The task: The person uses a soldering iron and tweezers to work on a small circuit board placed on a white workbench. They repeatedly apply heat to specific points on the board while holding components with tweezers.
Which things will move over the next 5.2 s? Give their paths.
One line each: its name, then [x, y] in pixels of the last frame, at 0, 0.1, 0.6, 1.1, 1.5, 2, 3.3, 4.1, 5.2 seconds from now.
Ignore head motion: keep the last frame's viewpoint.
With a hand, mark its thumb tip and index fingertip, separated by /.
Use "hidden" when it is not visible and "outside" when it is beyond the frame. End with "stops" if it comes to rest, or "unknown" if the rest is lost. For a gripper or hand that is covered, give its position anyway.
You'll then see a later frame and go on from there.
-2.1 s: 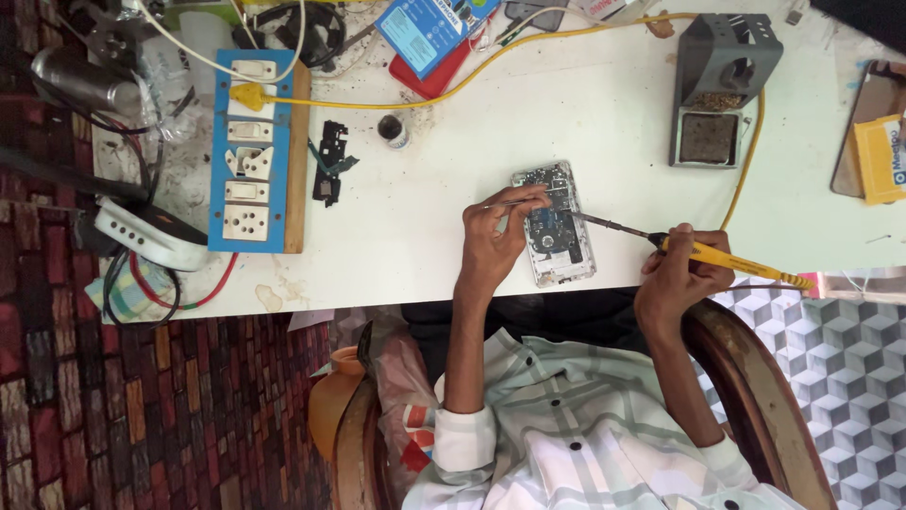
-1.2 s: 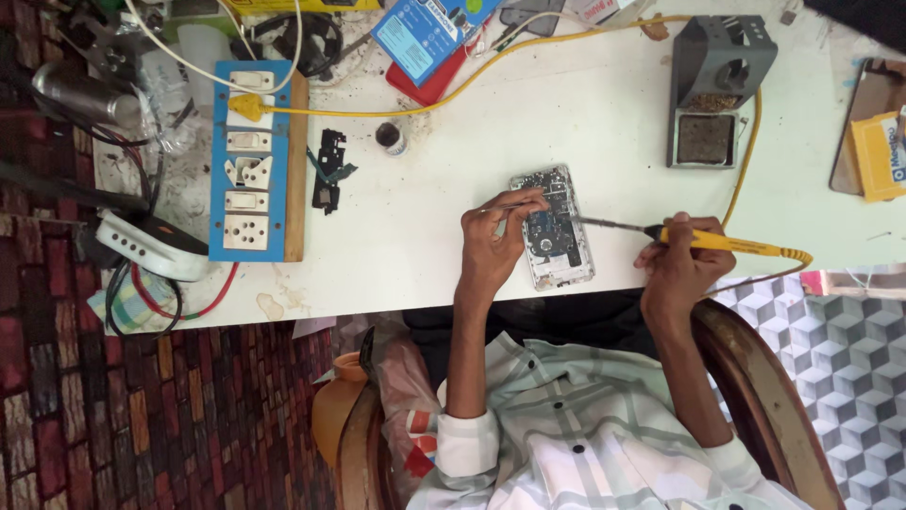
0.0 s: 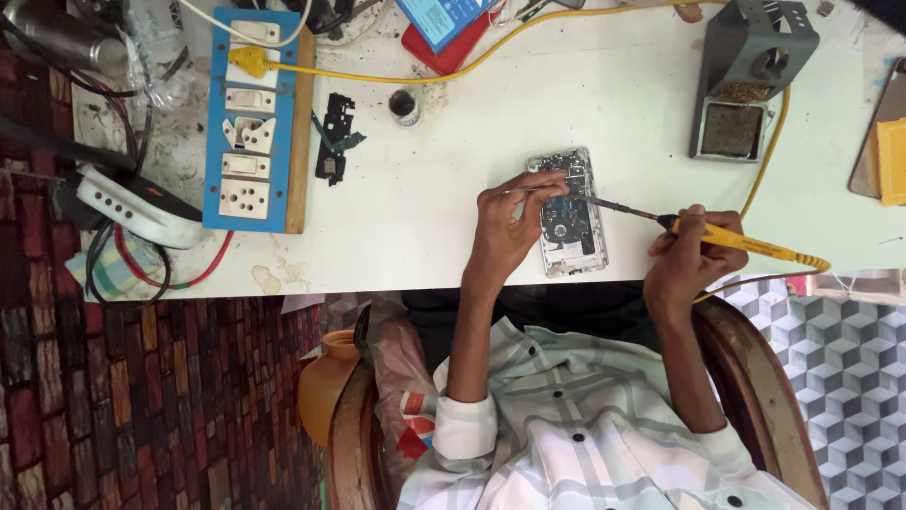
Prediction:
yellow soldering iron: [704, 232] [705, 233] [700, 232] [701, 231] [697, 228] [699, 227] [695, 213] [702, 222] [691, 221]
metal tweezers: [527, 190] [526, 189] [526, 188] [529, 187] [529, 187] [531, 184] [525, 166] [517, 177] [528, 179]
left hand: [545, 188]/[560, 185] [543, 188]/[558, 185] [546, 189]/[561, 179] [545, 189]/[562, 183] [549, 188]/[563, 187] [547, 187]/[564, 183] [546, 171]/[559, 161] [536, 176]/[552, 168] [545, 179]/[559, 179]
right hand: [697, 208]/[691, 224] [699, 208]/[693, 224] [691, 208]/[686, 222] [683, 204]/[680, 221] [682, 201]/[678, 220] [681, 202]/[678, 219] [666, 195]/[657, 208] [675, 199]/[666, 212] [671, 197]/[665, 211]

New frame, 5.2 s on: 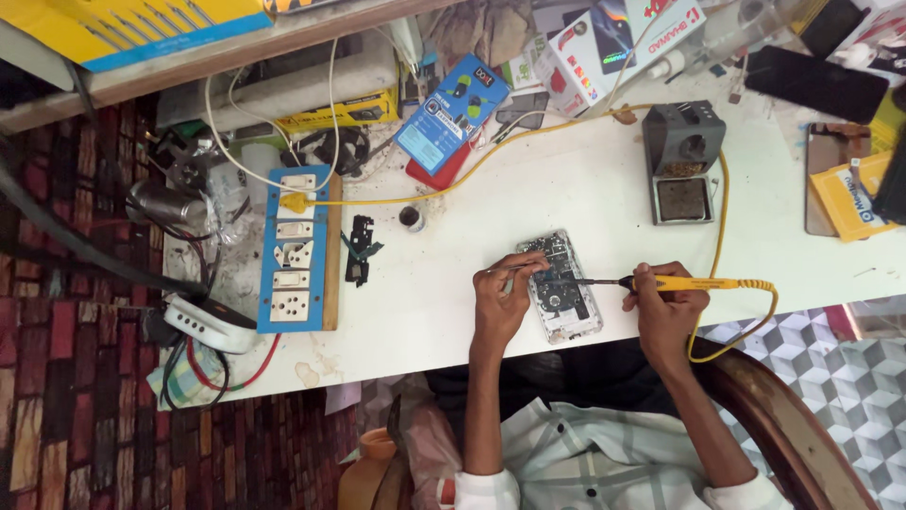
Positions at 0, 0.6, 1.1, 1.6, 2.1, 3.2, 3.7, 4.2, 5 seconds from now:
yellow soldering iron: [665, 283] [667, 281] [675, 281] [698, 283] [699, 278] [701, 273] [700, 278] stops
metal tweezers: [515, 268] [515, 266] [515, 264] [510, 261] [507, 264] [502, 261] [512, 243] [520, 248] [512, 247]
left hand: [529, 265]/[540, 264] [531, 264]/[542, 260] [528, 262]/[541, 258] [530, 262]/[536, 246] [526, 268]/[529, 264] [509, 253]/[514, 247] [524, 243]/[532, 243] [528, 248]/[539, 247] [521, 250]/[529, 240]
right hand: [642, 266]/[641, 279] [641, 264]/[639, 277] [653, 261]/[651, 277] [688, 265]/[676, 281] [687, 261]/[675, 275] [695, 252]/[684, 269] [683, 256]/[674, 276] [687, 254]/[681, 274] [695, 257]/[685, 276]

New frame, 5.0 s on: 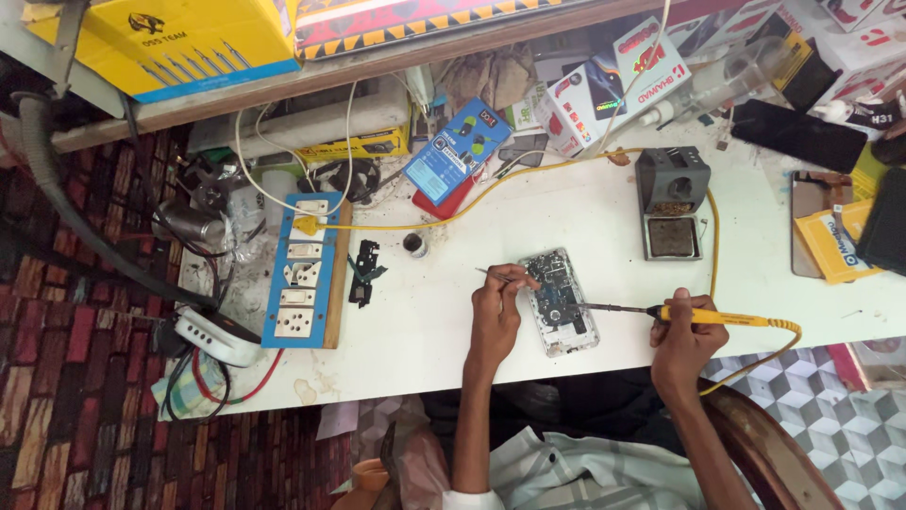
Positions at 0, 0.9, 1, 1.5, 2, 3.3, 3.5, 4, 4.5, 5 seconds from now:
yellow soldering iron: [691, 315] [684, 306] stops
metal tweezers: [505, 276] [510, 273] [506, 265] [523, 234] [521, 240] [483, 287] [499, 269] [503, 269] [517, 249] [522, 236]
left hand: [513, 280]/[522, 270] [518, 273]/[527, 273] [516, 262]/[526, 261] [525, 227]/[534, 225] [528, 237]/[536, 235] [469, 259]/[480, 258] [490, 239]/[496, 244] [488, 257]/[501, 256] [513, 250]/[527, 251] [523, 233]/[535, 240]
right hand: [681, 292]/[672, 311] [664, 289]/[664, 306] [662, 288]/[659, 305] [663, 281]/[658, 300] [662, 279]/[657, 298] [670, 282]/[667, 301] [665, 283]/[661, 303] stops

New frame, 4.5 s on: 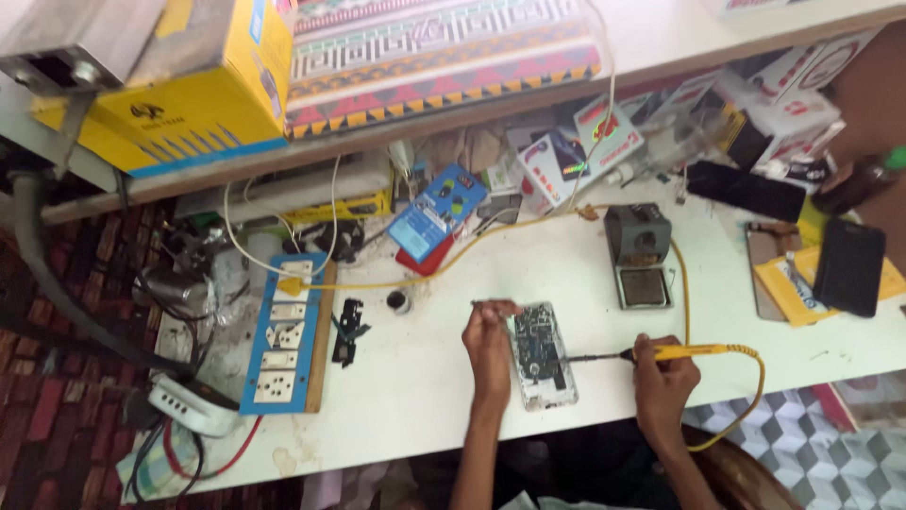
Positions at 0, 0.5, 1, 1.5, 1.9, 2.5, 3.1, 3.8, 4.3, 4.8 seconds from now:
yellow soldering iron: [661, 351] [660, 351] [661, 345] [655, 340] [660, 344] [650, 343] [650, 342] [722, 384] [708, 378] [701, 379]
metal tweezers: [494, 306] [497, 295] [503, 289] [490, 290] [491, 296] [498, 303] [493, 298] [489, 294] [486, 295] [482, 297]
left hand: [490, 308]/[503, 308] [497, 291]/[509, 297] [504, 289]/[515, 291] [495, 300]/[505, 298] [494, 301]/[502, 302] [497, 300]/[508, 302] [492, 305]/[507, 301] [491, 296]/[505, 298] [489, 296]/[502, 302] [487, 297]/[498, 302]
right hand: [642, 335]/[638, 355] [640, 334]/[637, 351] [639, 331]/[634, 348] [638, 333]/[633, 351] [639, 334]/[636, 353] [630, 330]/[625, 345] [628, 330]/[627, 348] [733, 371]/[725, 383] [716, 363]/[712, 366] [698, 355]/[690, 366]

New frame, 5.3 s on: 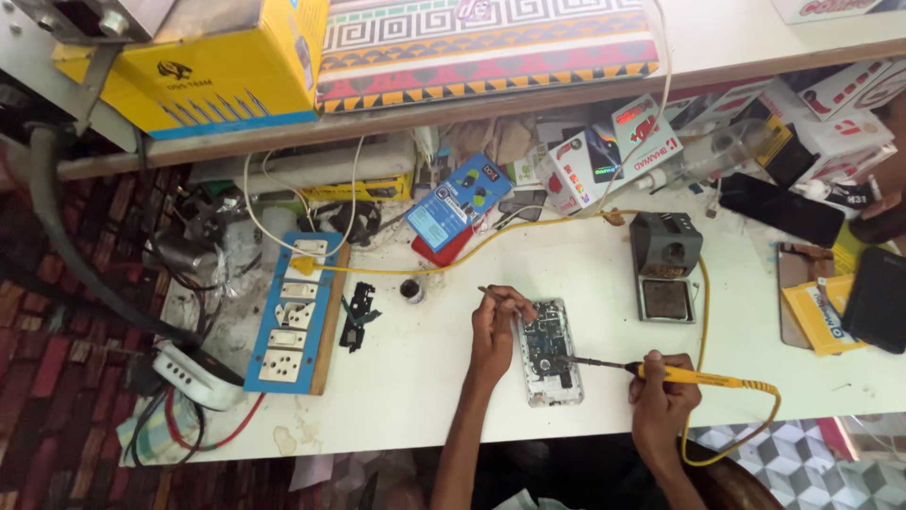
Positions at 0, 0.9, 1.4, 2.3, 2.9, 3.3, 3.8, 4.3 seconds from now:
metal tweezers: [501, 296] [503, 300] [504, 302] [494, 319] [489, 316] [503, 318] [504, 321] [486, 306]
left hand: [510, 300]/[522, 305] [508, 299]/[519, 302] [510, 302]/[522, 304] [502, 319]/[513, 320] [501, 316]/[512, 315] [508, 319]/[520, 321] [507, 320]/[518, 322] [496, 311]/[504, 304]

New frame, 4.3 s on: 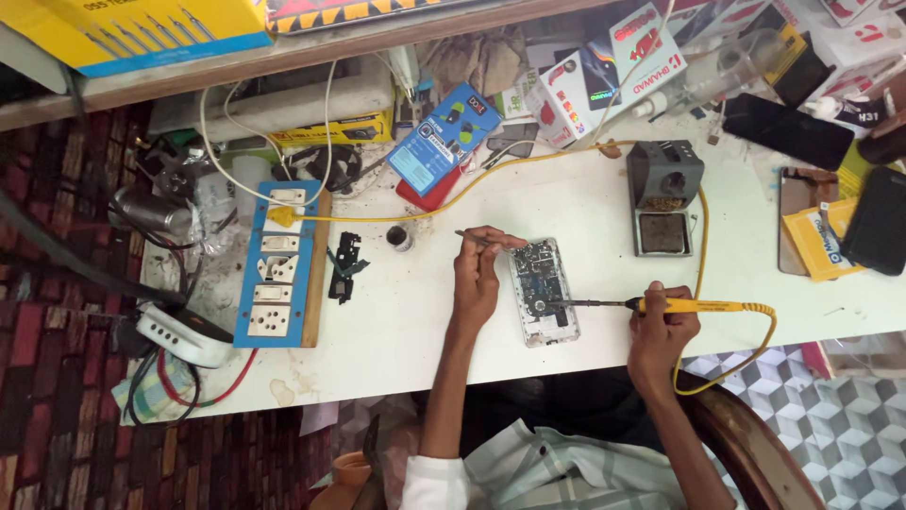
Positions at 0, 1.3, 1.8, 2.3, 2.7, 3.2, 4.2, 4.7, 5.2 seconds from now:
metal tweezers: [483, 239] [491, 269] [495, 271] [497, 272] [501, 273] stops
left hand: [493, 244]/[502, 236] [501, 269]/[514, 265] [501, 275]/[516, 269] [503, 274]/[514, 273] [506, 275]/[516, 278] [502, 278]/[518, 277] [506, 268]/[520, 274] stops
right hand: [656, 285]/[654, 308] [656, 279]/[651, 301] [655, 280]/[648, 300] [664, 284]/[650, 301] [658, 289]/[651, 307] [661, 283]/[651, 299] [657, 281]/[644, 295] [657, 280]/[642, 293] [654, 280]/[637, 292]

